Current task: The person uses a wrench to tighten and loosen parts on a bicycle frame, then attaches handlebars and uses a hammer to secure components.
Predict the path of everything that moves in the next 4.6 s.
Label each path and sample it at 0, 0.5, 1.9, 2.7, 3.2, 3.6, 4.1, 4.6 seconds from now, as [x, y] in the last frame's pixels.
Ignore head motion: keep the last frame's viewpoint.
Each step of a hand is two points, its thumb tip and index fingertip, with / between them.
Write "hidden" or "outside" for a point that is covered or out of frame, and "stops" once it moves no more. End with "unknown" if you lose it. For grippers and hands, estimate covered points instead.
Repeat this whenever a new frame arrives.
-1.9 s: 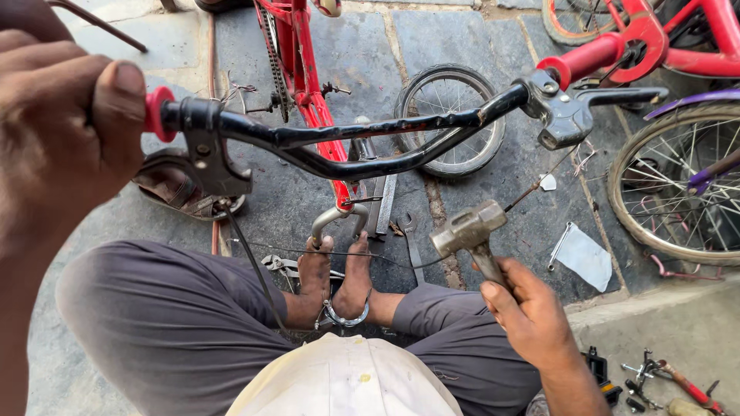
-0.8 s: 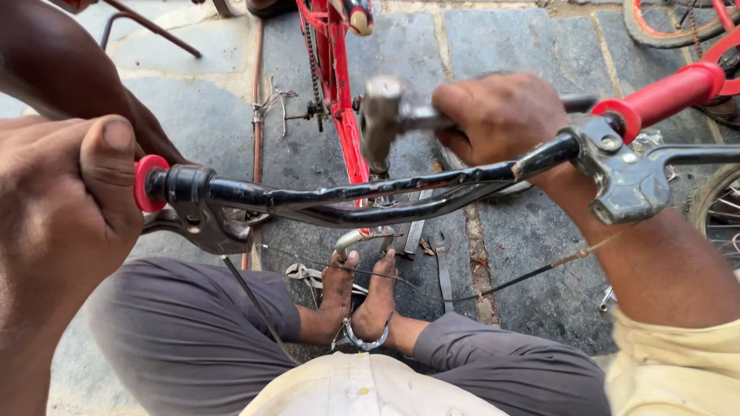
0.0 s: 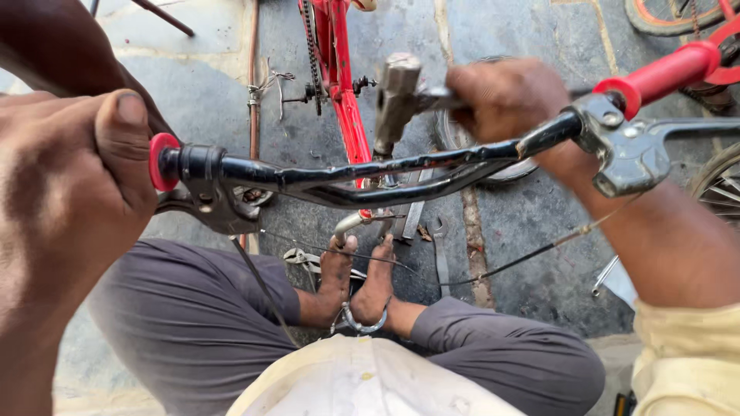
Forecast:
metal hammer: [422, 99] [432, 80] [425, 99] [484, 261] [481, 272] [463, 274] [483, 275] [483, 262]
black handlebar with red grips: [376, 183] [380, 200] [373, 187] [397, 186] stops
small red bicycle frame with cartoon saddle: [340, 87] [340, 87] [340, 87] [342, 64] [350, 78] [345, 79] [342, 91] [343, 79]
left hand: [133, 94]/[133, 159] [134, 108]/[138, 155] [141, 129]/[147, 121] [385, 131]/[381, 124] [398, 141]/[396, 139] [401, 146]/[402, 141] [398, 147]/[400, 139] [276, 146]/[321, 146]
right hand: [455, 82]/[465, 83] [461, 75]/[477, 76] [488, 110]/[492, 115] [496, 265]/[493, 258] [469, 265]/[471, 254] [458, 272]/[460, 260] [462, 267]/[464, 253] [460, 266]/[462, 256]

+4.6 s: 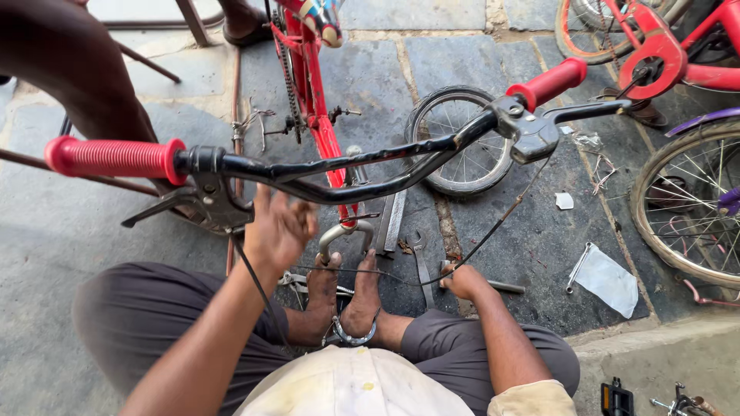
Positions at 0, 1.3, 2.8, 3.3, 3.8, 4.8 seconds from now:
metal hammer: [465, 280] [464, 285] [447, 288] stops
black handlebar with red grips: [353, 176] [353, 176] [332, 180] [334, 181] [341, 177] [342, 181]
left hand: [262, 176]/[302, 176] [282, 199]/[317, 200] [368, 231]/[353, 229] [370, 234]/[356, 228] [371, 239]/[365, 234] [372, 238]/[369, 233]
right hand: [442, 284]/[444, 274] [447, 270]/[447, 262] [346, 158]/[376, 149] [331, 175]/[393, 167] [317, 171]/[376, 166] [342, 176]/[400, 163]

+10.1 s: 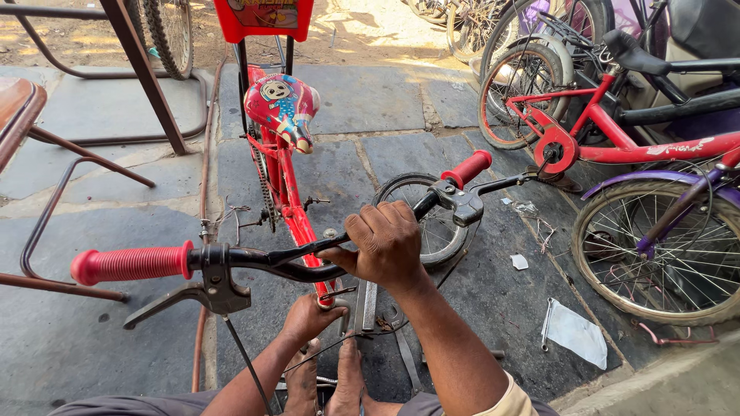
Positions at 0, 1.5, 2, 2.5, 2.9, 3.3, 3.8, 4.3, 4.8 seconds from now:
black handlebar with red grips: [330, 254] [328, 255] [329, 256] [329, 253] [333, 255] [328, 263] [320, 263] [339, 271] [367, 270]
left hand: [346, 311]/[334, 310] [350, 313]/[339, 311] [350, 312]/[336, 314] [347, 312]/[337, 310] [349, 313]/[340, 310] [348, 315]/[339, 311] [358, 310]/[346, 308] [359, 311]/[349, 303] [355, 315]/[349, 310]
right hand: [314, 255]/[356, 231] [313, 257]/[357, 235] [313, 256]/[356, 232] [313, 254]/[355, 230] [324, 258]/[349, 224] [320, 294]/[343, 245] [300, 265]/[337, 253] [351, 258]/[362, 246] [348, 256]/[366, 237]

